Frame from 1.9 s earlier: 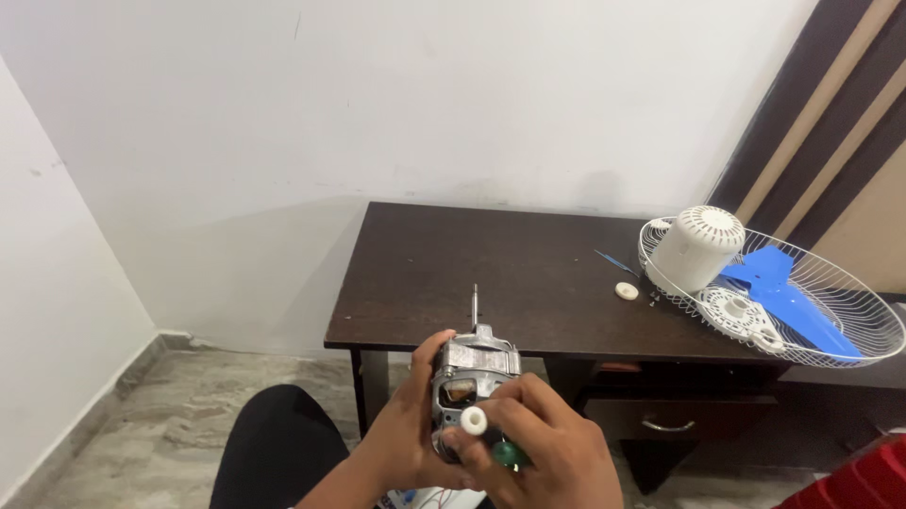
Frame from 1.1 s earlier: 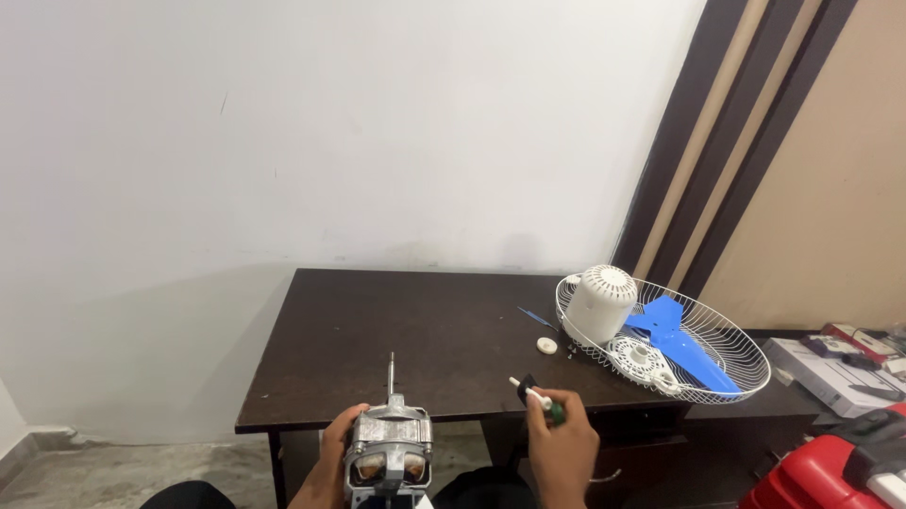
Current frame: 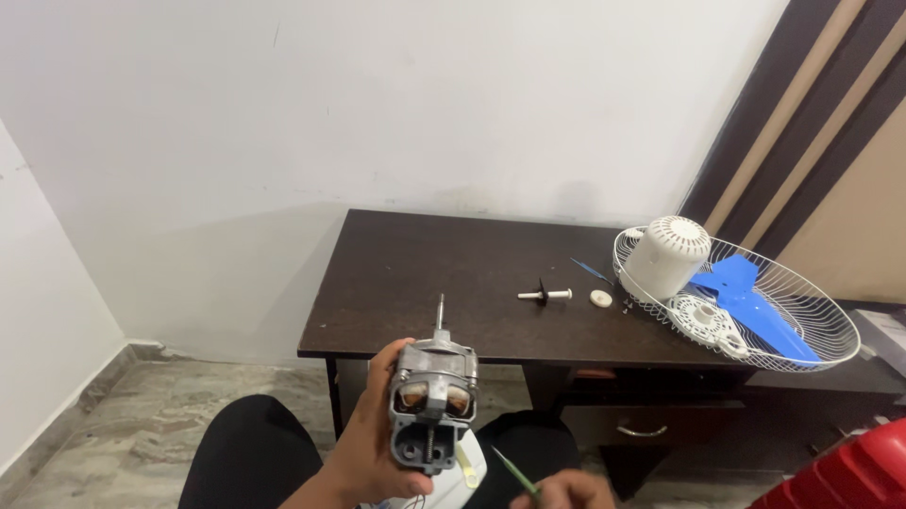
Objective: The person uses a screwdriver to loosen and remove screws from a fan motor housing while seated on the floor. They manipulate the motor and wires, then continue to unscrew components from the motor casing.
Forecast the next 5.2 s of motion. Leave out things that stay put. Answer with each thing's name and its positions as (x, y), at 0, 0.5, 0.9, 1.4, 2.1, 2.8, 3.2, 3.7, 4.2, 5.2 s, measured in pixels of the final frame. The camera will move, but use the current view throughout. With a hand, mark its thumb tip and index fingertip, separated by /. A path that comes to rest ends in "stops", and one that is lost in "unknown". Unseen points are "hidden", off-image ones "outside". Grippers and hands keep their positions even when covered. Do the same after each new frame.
metal fan motor on white stand: (433, 394) (417, 388) (405, 318) (417, 311) (427, 318) (426, 314) stops
green-handled screwdriver: (522, 481) (491, 443) (461, 406) (474, 403) (472, 398) (469, 390) (461, 370) (458, 369) (462, 361) (465, 346)
left hand: (428, 488)/(407, 345) (411, 448)/(388, 340) (417, 351)/(377, 297) (418, 327)/(396, 293) (428, 335)/(407, 298) (433, 333)/(406, 296) (433, 336)/(408, 295) (436, 335)/(405, 297) stops

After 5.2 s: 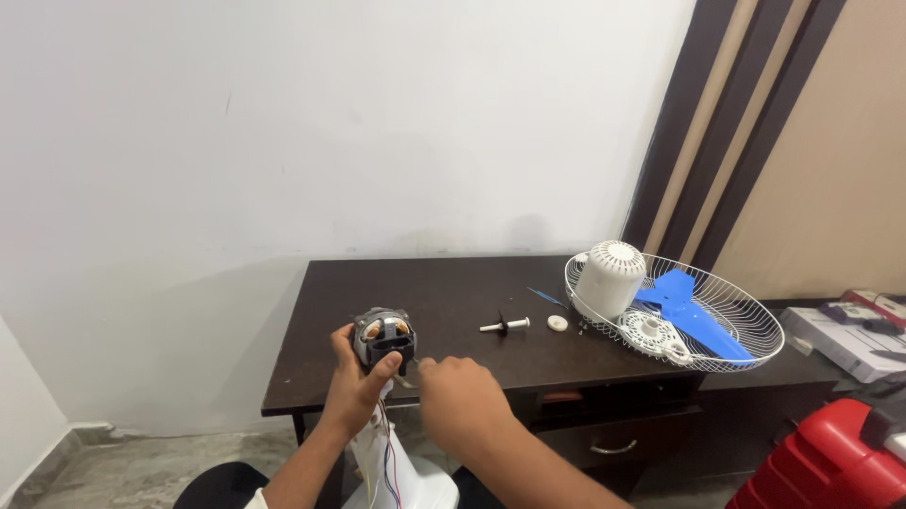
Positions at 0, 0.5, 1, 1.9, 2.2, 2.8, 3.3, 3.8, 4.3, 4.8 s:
metal fan motor on white stand: (382, 338) (380, 339) (381, 343) (381, 338) (390, 340) (405, 340) stops
green-handled screwdriver: (420, 369) (432, 378) (416, 377) (419, 391) (444, 396) (452, 398) (453, 388) (449, 388) (446, 386) (443, 384)
left hand: (396, 357)/(360, 328) (384, 358)/(362, 322) (384, 360)/(363, 324) (379, 361)/(365, 323) (405, 366)/(368, 327) (420, 372)/(371, 333) (409, 373)/(399, 304) (404, 372)/(399, 306) (408, 373)/(411, 306) (416, 378)/(412, 315)
right hand: (428, 386)/(435, 387) (425, 378)/(431, 383) (419, 390)/(423, 380) (413, 393)/(420, 388) (445, 390)/(442, 388) (458, 388)/(445, 390) (464, 379)/(446, 382) (458, 374)/(440, 378) stops

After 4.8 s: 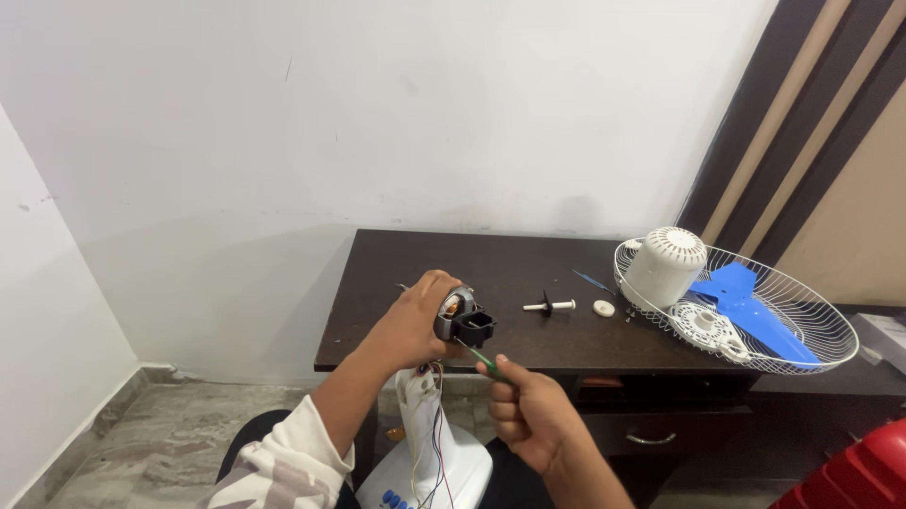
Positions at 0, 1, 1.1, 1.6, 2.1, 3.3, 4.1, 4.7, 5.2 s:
green-handled screwdriver: (487, 363) (482, 354) (483, 353) (491, 362) (484, 355) (499, 359) (502, 364) (503, 372) (505, 372)
right hand: (502, 356)/(485, 371) (492, 357)/(477, 368) (491, 358)/(477, 369) (504, 356)/(482, 369) (491, 356)/(479, 382) (487, 356)/(493, 352) (492, 355)/(492, 359) stops

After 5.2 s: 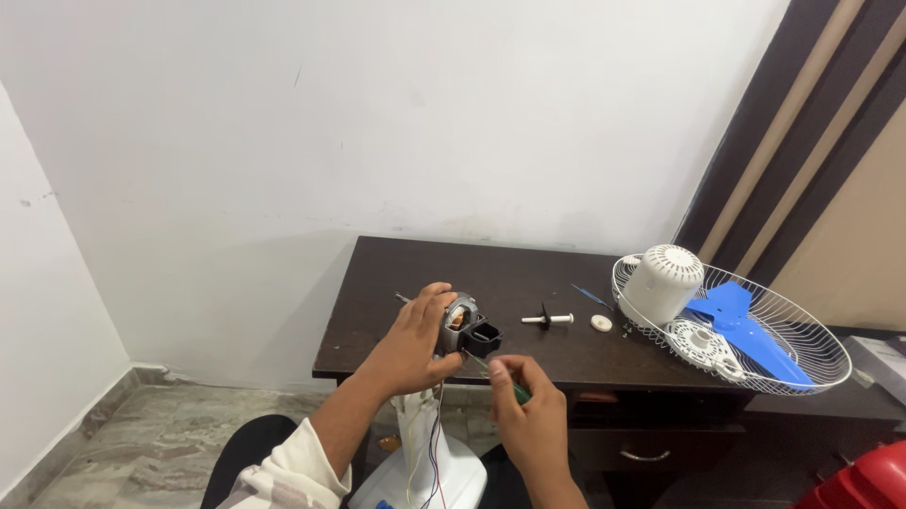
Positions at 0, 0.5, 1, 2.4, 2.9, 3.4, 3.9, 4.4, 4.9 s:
green-handled screwdriver: (504, 379) (495, 381) (498, 374) (499, 381) (494, 365) (499, 354) (503, 359) (494, 367) (491, 366)
left hand: (456, 359)/(449, 296) (454, 358)/(448, 298) (460, 330)/(448, 295) (457, 334)/(445, 291) (462, 334)/(448, 291) (469, 336)/(452, 292) (473, 336)/(456, 293) (472, 339)/(450, 295) (488, 334)/(439, 295)
right hand: (492, 368)/(491, 370) (487, 377)/(489, 369) (487, 373)/(489, 367) (500, 384)/(506, 365) (478, 360)/(471, 368) (477, 342)/(471, 363) (479, 346)/(480, 358) (473, 343)/(471, 351) (467, 360)/(467, 358)

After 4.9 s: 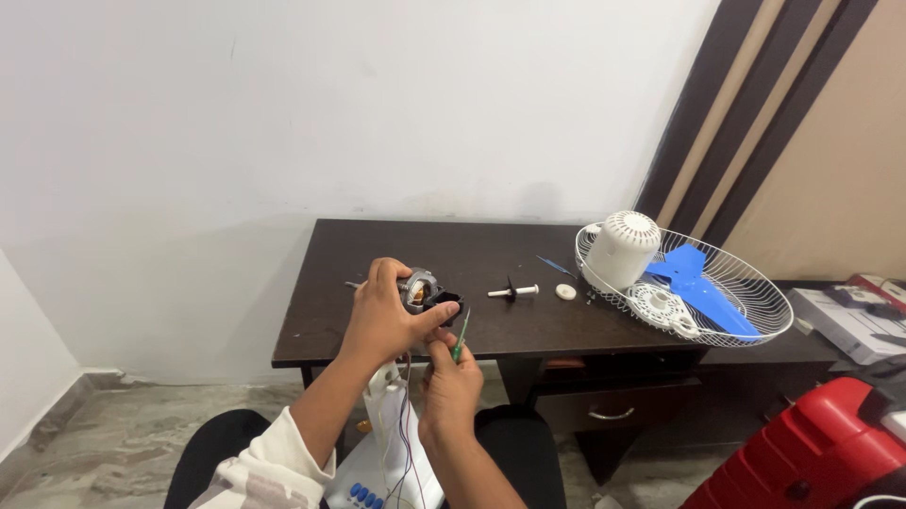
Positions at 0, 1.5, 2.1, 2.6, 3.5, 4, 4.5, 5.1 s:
metal fan motor on white stand: (418, 293) (400, 298) stops
green-handled screwdriver: (460, 344) (443, 350) (444, 357) (445, 356) (414, 349) (436, 354) (437, 352) (428, 347)
left hand: (454, 312)/(403, 276) (412, 302)/(402, 276) (401, 291)/(398, 276) (399, 289)/(398, 278) (411, 298)/(402, 277) stops
right hand: (436, 340)/(436, 338) (443, 351)/(443, 351) (437, 353)/(437, 345) (438, 347)/(443, 338) (407, 358)/(416, 345) (428, 350)/(438, 355) (428, 349)/(436, 350) (421, 350)/(433, 355)

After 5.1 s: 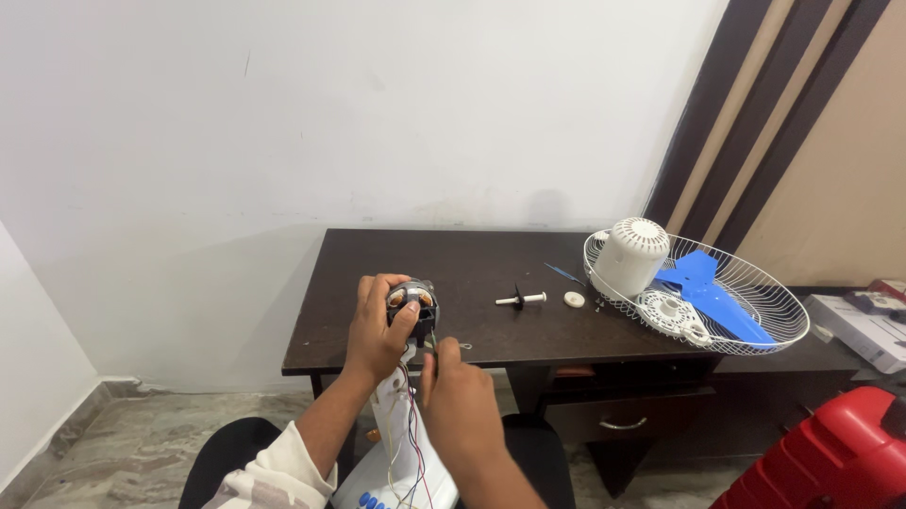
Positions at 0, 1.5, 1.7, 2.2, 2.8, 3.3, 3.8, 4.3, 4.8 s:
metal fan motor on white stand: (412, 307) (420, 301) (427, 298) (439, 305) (440, 302) (443, 301) (443, 301) (446, 303) (430, 295)
green-handled screwdriver: (435, 355) (465, 333) (483, 326) (493, 333) (484, 332) (473, 326) (478, 325) (483, 328) (475, 322)
left hand: (412, 305)/(405, 284) (428, 295)/(413, 282) (440, 290)/(423, 276) (454, 297)/(436, 283) (454, 294)/(436, 282) (458, 295)/(437, 280) (459, 297)/(438, 282) (457, 296)/(437, 281) (443, 296)/(433, 275)
right hand: (427, 358)/(440, 363) (454, 331)/(463, 332) (470, 320)/(475, 327) (480, 324)/(486, 333) (471, 331)/(477, 331) (470, 338)/(476, 335) (483, 341)/(482, 329) (487, 328)/(486, 339) (486, 355)/(485, 348)

